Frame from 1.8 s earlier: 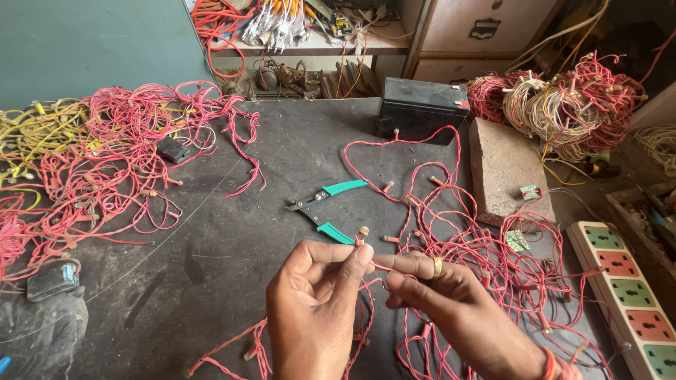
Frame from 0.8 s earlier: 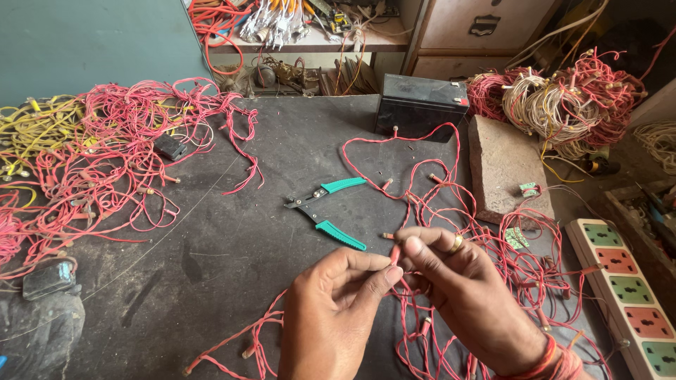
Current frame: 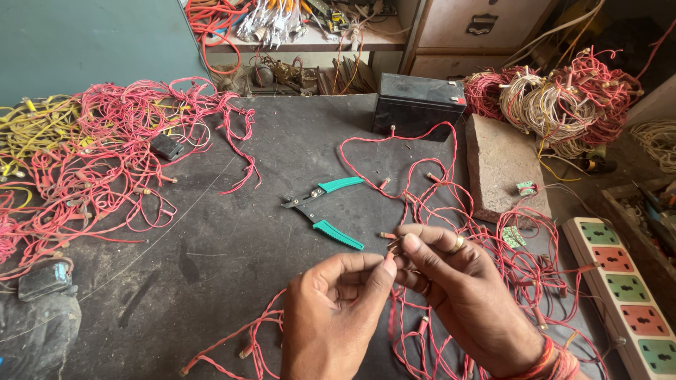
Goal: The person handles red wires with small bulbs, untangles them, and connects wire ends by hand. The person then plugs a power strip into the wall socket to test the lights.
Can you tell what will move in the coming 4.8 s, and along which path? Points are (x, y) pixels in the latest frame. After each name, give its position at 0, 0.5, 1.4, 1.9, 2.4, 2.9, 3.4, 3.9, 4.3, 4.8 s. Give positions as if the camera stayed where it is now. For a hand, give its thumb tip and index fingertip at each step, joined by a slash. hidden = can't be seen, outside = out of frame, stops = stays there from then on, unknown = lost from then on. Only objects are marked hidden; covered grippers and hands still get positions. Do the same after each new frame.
left hand: (393, 261)/(394, 258) (386, 268)/(388, 265) (380, 259)/(379, 263) (388, 264)/(377, 268) (387, 273)/(378, 279) (388, 270)/(375, 274) (388, 270)/(379, 276) (388, 265)/(382, 267) (388, 270)/(379, 275) (386, 264)/(379, 266)
right hand: (422, 243)/(401, 235) (406, 259)/(402, 238) (425, 238)/(420, 223) (430, 238)/(426, 225) (426, 243)/(424, 228) (424, 244)/(426, 229) (416, 248)/(421, 234) (419, 247)/(417, 235) (417, 249)/(414, 236) (413, 251)/(414, 238)

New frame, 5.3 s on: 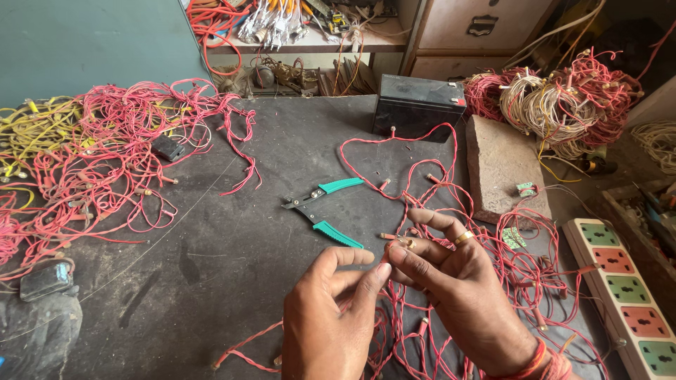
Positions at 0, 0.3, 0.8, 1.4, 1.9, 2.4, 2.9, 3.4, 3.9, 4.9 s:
left hand: (384, 265)/(365, 257) (392, 262)/(392, 254) (385, 273)/(367, 239) (381, 262)/(373, 236) (383, 279)/(383, 252) (391, 276)/(396, 268) (401, 282)/(393, 254) (386, 288)/(382, 251) (391, 297)/(392, 269) (385, 268)/(380, 272)
right hand: (409, 253)/(413, 218) (415, 249)/(419, 211) (409, 258)/(411, 210) (416, 253)/(402, 245) (409, 264)/(397, 257) (410, 266)/(402, 269) (418, 267)/(406, 265) (411, 284)/(399, 276) (415, 263)/(403, 264) (413, 264)/(398, 239)

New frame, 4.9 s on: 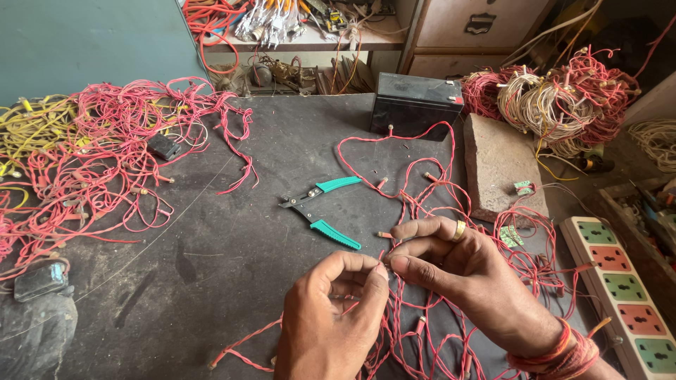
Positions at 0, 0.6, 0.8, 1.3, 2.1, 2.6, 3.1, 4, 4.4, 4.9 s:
left hand: (383, 267)/(377, 271) (389, 273)/(382, 275) (389, 274)/(381, 275) (384, 285)/(378, 275) (388, 276)/(383, 277) (382, 274)/(374, 271) (380, 281)/(374, 277) (389, 278)/(382, 269) (383, 279)/(372, 272) (382, 292)/(374, 277)
right hand: (410, 263)/(395, 238) (408, 279)/(398, 226) (407, 281)/(398, 224) (406, 281)/(401, 230) (405, 281)/(397, 219) (409, 278)/(401, 206) (411, 282)/(402, 203) (404, 283)/(396, 212) (401, 281)/(395, 215) (391, 283)/(394, 238)

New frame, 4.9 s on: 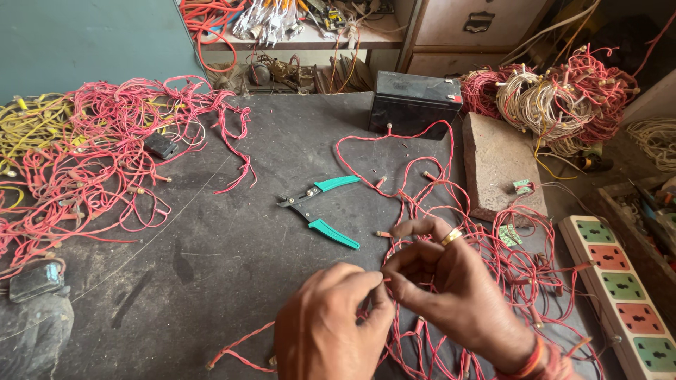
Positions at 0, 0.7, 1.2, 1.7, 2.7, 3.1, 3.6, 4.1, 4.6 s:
left hand: (381, 291)/(373, 276) (373, 269)/(372, 264) (375, 276)/(371, 267) (374, 276)/(369, 266) (377, 271)/(382, 264) (372, 276)/(363, 269) (367, 272)/(363, 256) (373, 269)/(366, 258) (385, 277)/(389, 260)
right hand: (389, 282)/(393, 238) (400, 263)/(389, 240) (401, 272)/(391, 249) (399, 273)/(389, 255) (404, 254)/(393, 220) (400, 264)/(389, 219) (401, 275)/(389, 217) (399, 285)/(389, 222) (407, 259)/(395, 215)

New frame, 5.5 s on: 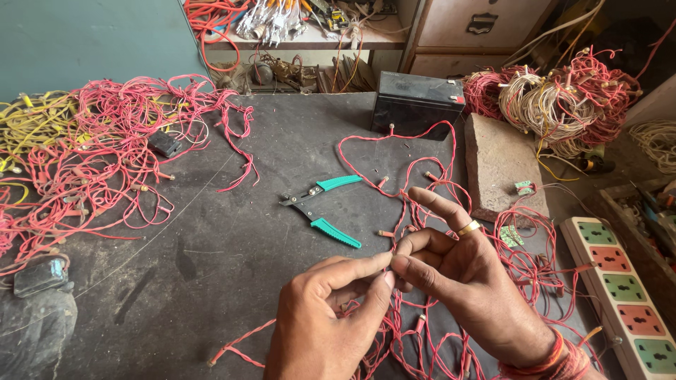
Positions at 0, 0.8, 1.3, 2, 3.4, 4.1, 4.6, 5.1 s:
left hand: (386, 277)/(391, 254) (381, 278)/(388, 278) (378, 281)/(388, 281) (378, 282)/(384, 286) (376, 264)/(380, 266) (378, 278)/(380, 280) (374, 300)/(370, 288) (381, 306)/(376, 293)
right hand: (408, 267)/(410, 192) (408, 265)/(408, 195) (406, 271)/(410, 196) (406, 273)/(408, 198) (404, 269)/(404, 200) (407, 271)/(402, 202) (405, 278)/(396, 210) (411, 280)/(393, 214)

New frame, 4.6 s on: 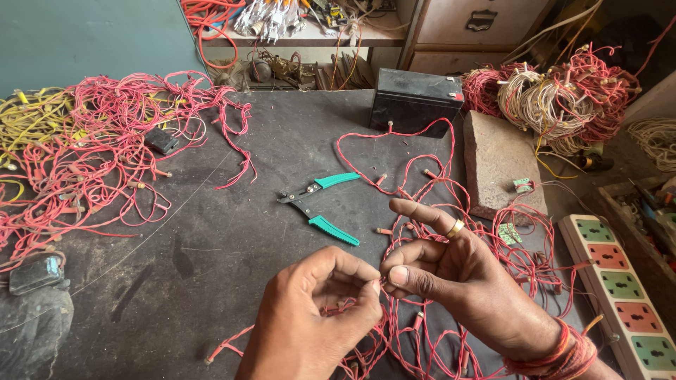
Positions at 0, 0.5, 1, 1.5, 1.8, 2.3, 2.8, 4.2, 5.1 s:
red wire string with small bulbs: (389, 298) (392, 300) (388, 306) (390, 306) (391, 307) (391, 303) (389, 302) (387, 307) (386, 313)
left hand: (371, 298)/(368, 286) (379, 303)/(374, 290) (382, 316)/(373, 308) (382, 309)/(373, 301) (384, 307)/(377, 301) (383, 306)/(371, 294) (382, 288)/(380, 291) (372, 307)/(372, 300) (380, 300)/(371, 291)
right hand: (403, 276)/(394, 207) (409, 277)/(391, 211) (403, 287)/(381, 222) (397, 291)/(375, 225) (401, 293)/(376, 236) (400, 287)/(384, 225) (402, 287)/(388, 221) (401, 292)/(380, 230) (391, 305)/(375, 238)

